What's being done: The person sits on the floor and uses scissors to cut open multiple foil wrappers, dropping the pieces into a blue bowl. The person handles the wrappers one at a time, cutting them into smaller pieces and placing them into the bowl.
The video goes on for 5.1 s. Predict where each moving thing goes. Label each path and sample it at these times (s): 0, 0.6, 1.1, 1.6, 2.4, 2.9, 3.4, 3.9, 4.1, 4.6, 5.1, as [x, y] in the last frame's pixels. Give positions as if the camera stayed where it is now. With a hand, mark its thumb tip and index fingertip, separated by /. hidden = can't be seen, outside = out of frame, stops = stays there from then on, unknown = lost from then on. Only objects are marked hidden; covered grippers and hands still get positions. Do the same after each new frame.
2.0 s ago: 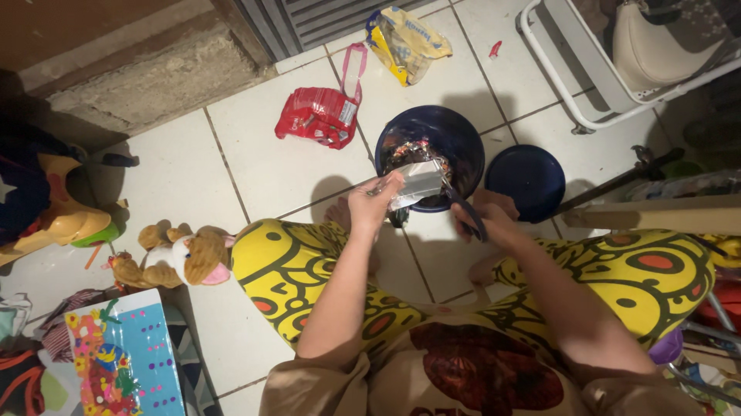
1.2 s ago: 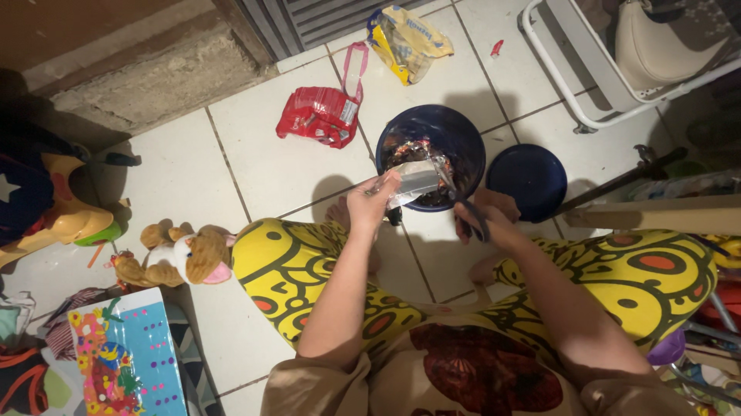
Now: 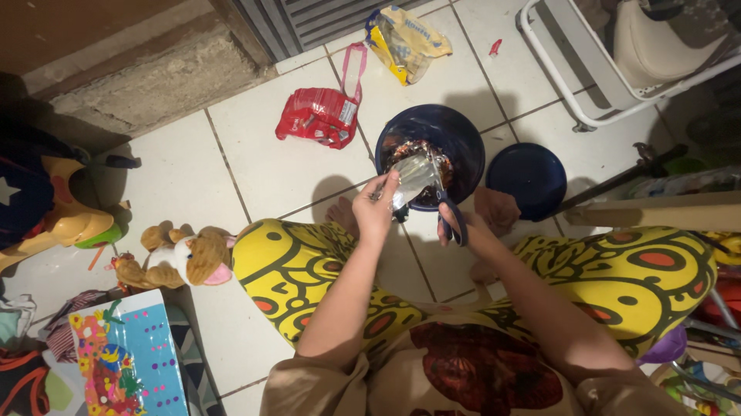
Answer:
right hand: [444, 205]/[440, 235] [445, 210]/[444, 237] [442, 208]/[442, 236] [453, 207]/[460, 237] [459, 204]/[463, 230] [445, 207]/[445, 233] [444, 203]/[447, 229] [450, 201]/[452, 232] [454, 206]/[460, 232] [454, 203]/[469, 227] [460, 208]/[474, 228]

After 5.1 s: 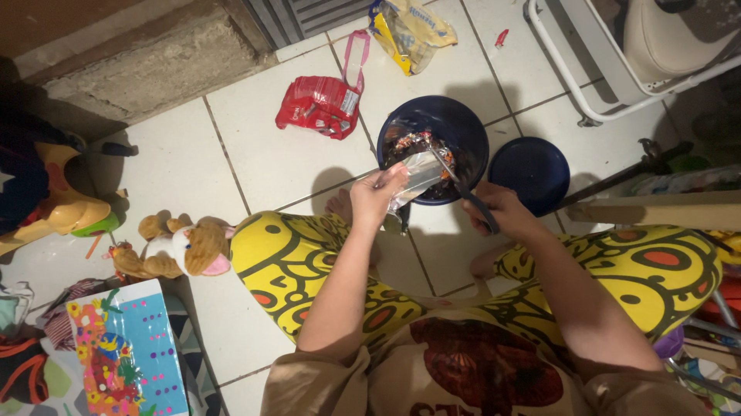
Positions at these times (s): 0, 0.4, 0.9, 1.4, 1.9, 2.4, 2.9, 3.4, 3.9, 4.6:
right hand: [463, 202]/[477, 223] [460, 201]/[470, 232] [462, 203]/[473, 226] [459, 203]/[464, 234] [449, 197]/[451, 227] [450, 203]/[454, 229] [447, 199]/[450, 227] [455, 198]/[461, 228] [458, 200]/[473, 225] [459, 203]/[470, 231]

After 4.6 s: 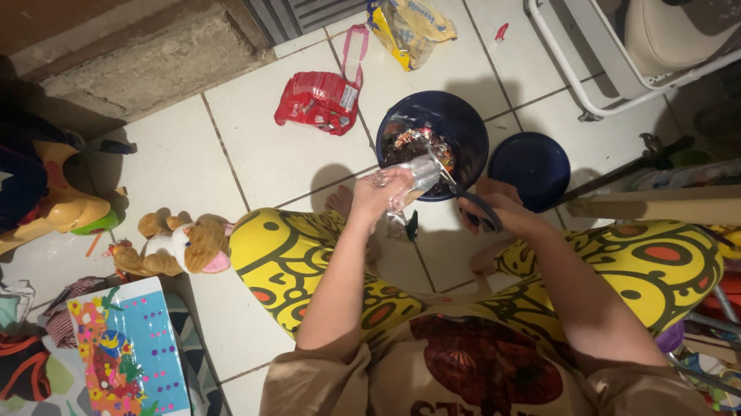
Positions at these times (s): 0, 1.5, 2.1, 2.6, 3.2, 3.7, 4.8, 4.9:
right hand: [459, 200]/[470, 229] [446, 196]/[449, 225] [452, 198]/[457, 226] [449, 194]/[460, 227] [458, 201]/[472, 225] [462, 196]/[470, 212] [460, 203]/[470, 224] [460, 201]/[467, 226]

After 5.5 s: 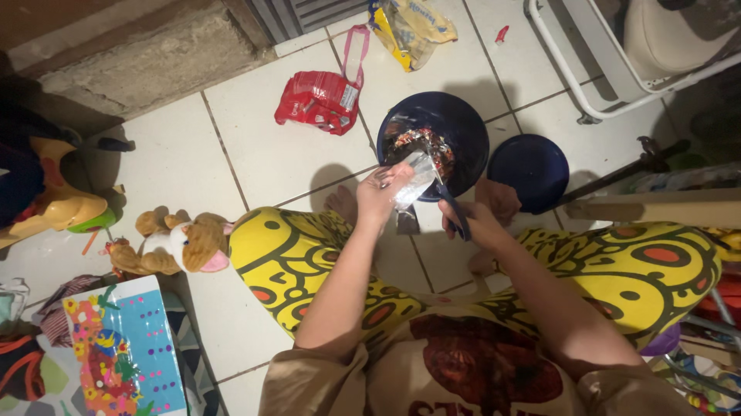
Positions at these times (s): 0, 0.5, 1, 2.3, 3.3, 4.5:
right hand: [442, 203]/[447, 228] [446, 203]/[449, 228] [439, 206]/[438, 231] [439, 206]/[443, 230] [457, 206]/[463, 230] [456, 204]/[464, 233]

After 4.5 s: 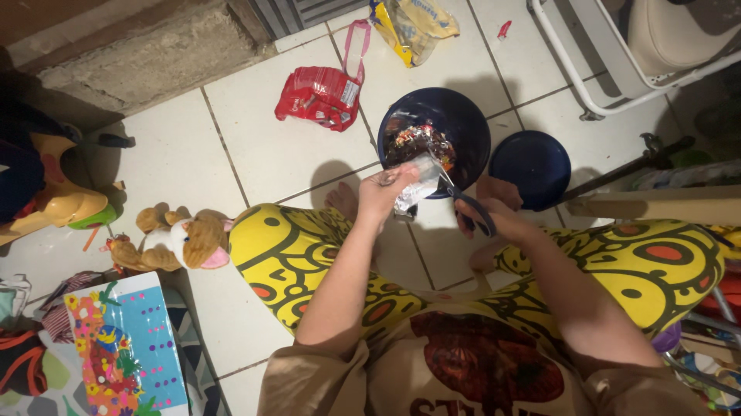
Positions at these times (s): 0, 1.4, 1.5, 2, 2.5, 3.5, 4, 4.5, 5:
right hand: [457, 202]/[465, 231] [449, 203]/[453, 230] [449, 202]/[452, 229] [450, 202]/[451, 227] [443, 203]/[443, 229] [448, 205]/[457, 232] [455, 207]/[460, 230] [460, 207]/[468, 224] [454, 208]/[464, 232]

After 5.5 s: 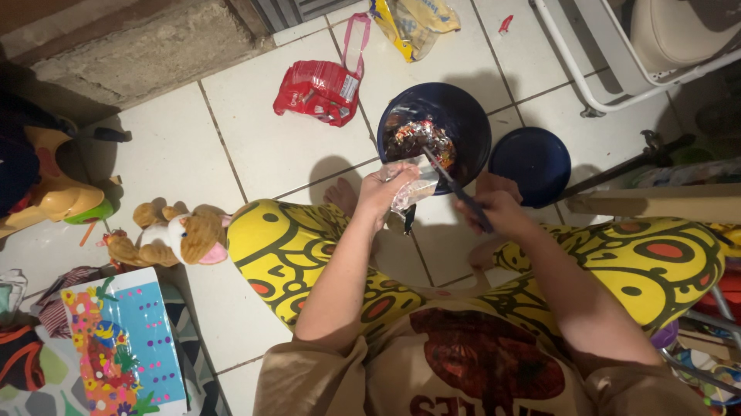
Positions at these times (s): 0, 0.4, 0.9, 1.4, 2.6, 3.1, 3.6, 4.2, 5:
right hand: [458, 205]/[469, 223] [452, 203]/[456, 227] [453, 203]/[457, 226] [443, 205]/[444, 231] [460, 204]/[472, 230] [464, 203]/[472, 225] [466, 207]/[480, 227] [462, 207]/[476, 232] [462, 208]/[473, 229]

